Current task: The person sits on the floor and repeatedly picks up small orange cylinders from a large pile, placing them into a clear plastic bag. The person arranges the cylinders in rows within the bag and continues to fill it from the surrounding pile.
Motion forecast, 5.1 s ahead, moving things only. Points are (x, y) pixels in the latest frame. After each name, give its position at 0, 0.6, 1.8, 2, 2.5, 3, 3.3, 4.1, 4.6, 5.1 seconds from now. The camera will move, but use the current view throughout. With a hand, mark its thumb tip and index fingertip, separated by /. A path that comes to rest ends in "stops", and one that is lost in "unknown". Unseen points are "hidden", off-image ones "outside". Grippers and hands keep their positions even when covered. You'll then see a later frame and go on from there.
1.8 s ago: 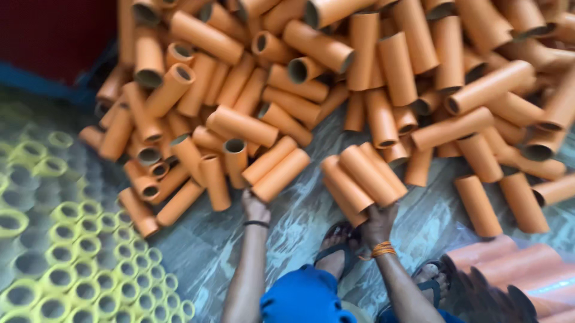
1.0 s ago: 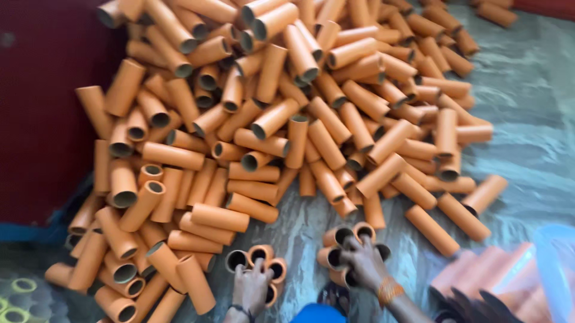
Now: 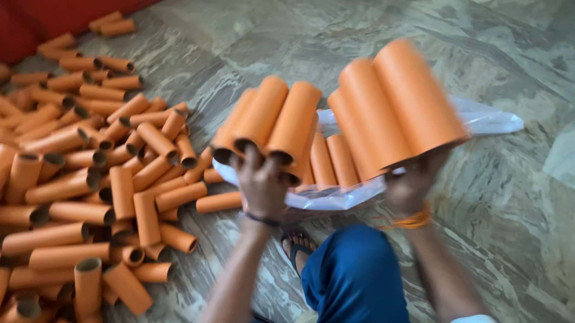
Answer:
clear plastic bag: (319, 175) (319, 175) (317, 144) (327, 156) (315, 138) (309, 133) (327, 154) stops
bunch of orange tubes: (268, 127) (279, 141) (279, 141) (279, 141) (279, 141) (279, 141) hidden hidden hidden hidden
bunch of orange tubes: (395, 109) (348, 122) (348, 122) (348, 122) (348, 122) (348, 122) (348, 122) hidden hidden hidden
bunch of orange tubes: hidden hidden hidden hidden hidden hidden hidden (129, 259) outside outside
bunch of orange tubes: hidden hidden hidden hidden hidden hidden hidden (147, 187) (106, 279) (125, 257)
left hand: (281, 173)/(286, 162) (284, 190)/(275, 164) (238, 141)/(236, 137) (240, 162)/(240, 159) (233, 123)/(235, 124) (213, 129)/(209, 119) (128, 218)/(116, 219) (143, 283)/(126, 267) outside outside
right hand: (385, 155)/(398, 148) (398, 161)/(398, 147) (403, 138)/(394, 135) (423, 147)/(420, 145) (406, 110)/(402, 103) (402, 104)/(413, 95) (283, 180)/(271, 159) (161, 215)/(148, 193) (121, 257)/(110, 248) (135, 237)/(129, 229)

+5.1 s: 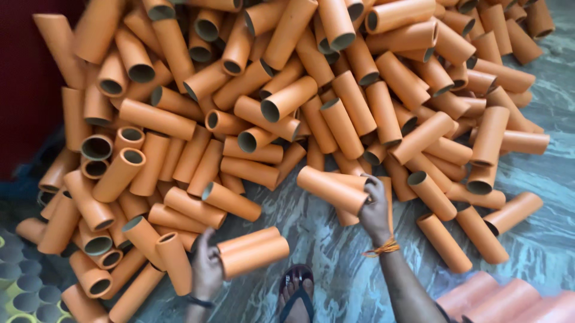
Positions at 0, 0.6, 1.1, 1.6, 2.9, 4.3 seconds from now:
bunch of orange tubes: (252, 251) (245, 213) (281, 187) (276, 153) (230, 244) outside
bunch of orange tubes: (334, 190) (365, 138) (389, 106) (378, 143) (368, 298) outside
left hand: (224, 256)/(211, 231) (219, 218)/(208, 189) (262, 195)/(258, 171) (254, 172)/(249, 155) (217, 267)/(214, 256) outside
right hand: (358, 189)/(363, 180) (375, 150)/(369, 140) (376, 149)/(398, 127) (379, 176)/(386, 158) (388, 318)/(388, 299) outside

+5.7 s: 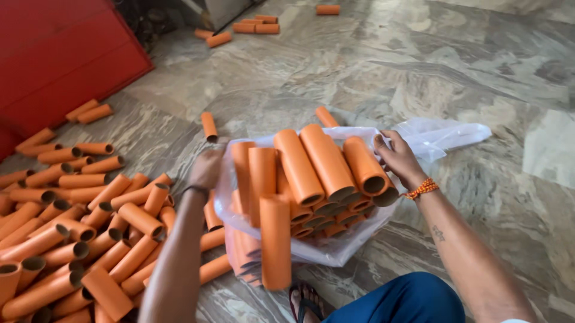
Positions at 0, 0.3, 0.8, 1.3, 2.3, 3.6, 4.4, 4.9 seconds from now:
clear plastic bag: (304, 202) (309, 210) (294, 194) (299, 197) (297, 204) (308, 212) (315, 200) (312, 220)
bunch of orange tubes: (332, 164) (332, 164) (332, 164) (332, 164) (337, 174) (329, 188) stops
left hand: (223, 144)/(223, 157) (236, 161)/(230, 159) (369, 181)/(365, 172) (394, 182)/(391, 176) (352, 193)/(351, 163) (267, 192)/(244, 163) (222, 181)/(216, 173) (220, 221)/(219, 208)
right hand: (373, 138)/(376, 134) (370, 152)/(377, 146) (385, 168)/(380, 158) (397, 168)/(397, 164) (376, 162)/(374, 165) (383, 164)/(397, 136) (241, 208)/(245, 182) (265, 221)/(255, 208)

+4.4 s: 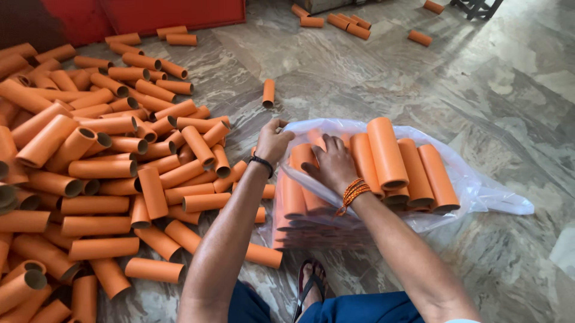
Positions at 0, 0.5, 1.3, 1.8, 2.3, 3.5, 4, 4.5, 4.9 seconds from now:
clear plastic bag: (373, 184) (374, 198) (373, 196) (382, 198) (392, 213) (362, 191) (372, 189) (369, 193) (369, 193)
bunch of orange tubes: (400, 166) (400, 166) (394, 175) (427, 183) (427, 183) (427, 183) (427, 183) hidden hidden
orange tube: (262, 255) (262, 255) (262, 255) (262, 255) (264, 269) hidden (247, 264) stops
left hand: (295, 137)/(290, 128) (292, 167)/(290, 157) (302, 178)/(305, 169) (288, 158)/(286, 148) (308, 191)/(315, 177) (298, 157)/(298, 154) (259, 141)/(262, 131) (210, 163)/(211, 164) (156, 322)/(140, 322)
right hand: (306, 166)/(317, 144) (323, 185)/(317, 170) (401, 203)/(384, 165) (329, 187)/(330, 181) (279, 293)/(273, 284) (462, 167)/(455, 167) (507, 171)/(502, 167) (418, 193)/(433, 170) (229, 260)/(220, 236)

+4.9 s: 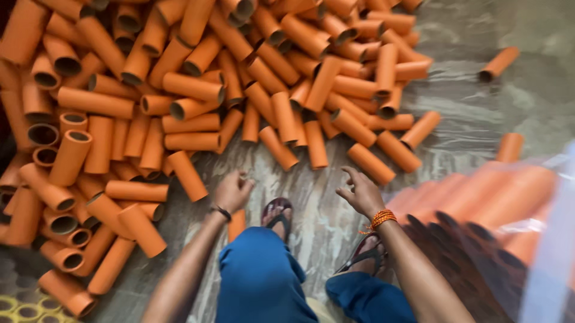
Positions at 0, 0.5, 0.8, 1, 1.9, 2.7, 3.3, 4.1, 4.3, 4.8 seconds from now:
bunch of orange tubes: hidden (216, 236) (216, 234) (212, 219) (219, 113) (195, 221) (206, 211) (224, 215) (231, 217) (237, 175)
bunch of orange tubes: hidden (323, 141) (307, 136) (286, 119) (315, 122) (324, 143) (271, 148) (309, 159) (327, 176) (353, 179)
left hand: (253, 183)/(243, 171) (232, 265)/(226, 228) (220, 251)/(219, 227) (206, 229)/(205, 224) (190, 121)/(195, 120) (184, 235)/(185, 228) (196, 226)/(194, 217) (211, 228)/(219, 212) (242, 237)/(241, 229) (228, 190)/(231, 176)
right hand: (334, 191)/(342, 166) (327, 157)/(330, 146) (306, 154)/(303, 154) (294, 132)/(290, 131) (327, 133)/(316, 129) (335, 151)/(326, 148) (290, 161)/(294, 149) (323, 172)/(316, 159) (332, 189)/(322, 177) (377, 208)/(378, 193)

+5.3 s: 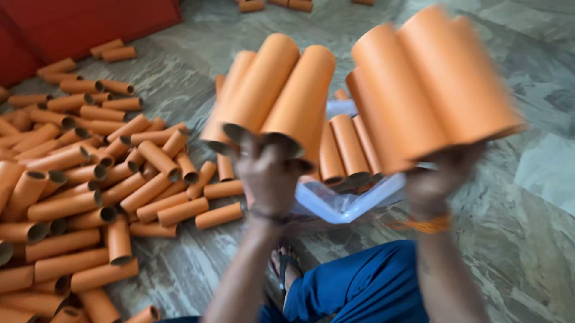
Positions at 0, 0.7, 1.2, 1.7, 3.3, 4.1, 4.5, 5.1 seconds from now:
clear plastic bag: (337, 170) (337, 170) (326, 160) (316, 158) (325, 138) (328, 138) (303, 141) (322, 133)
bunch of orange tubes: (270, 103) (273, 130) (279, 124) stops
bunch of orange tubes: (429, 90) (352, 109) (352, 109) (352, 109) (352, 109) (352, 109) (352, 109) (345, 113)
left hand: (298, 163)/(289, 152) (215, 123)/(205, 123) (242, 103)/(242, 124) (232, 110)/(235, 125) (211, 107)/(214, 111) (235, 96)/(237, 81) (365, 135)/(358, 98) (397, 133)/(401, 127)
right hand: (426, 146)/(439, 130) (434, 120)/(445, 101) (387, 95)/(389, 109) (386, 80)/(382, 86) (447, 79)/(462, 63) (283, 143)/(274, 130) (414, 107)/(413, 103) (442, 94)/(443, 88)

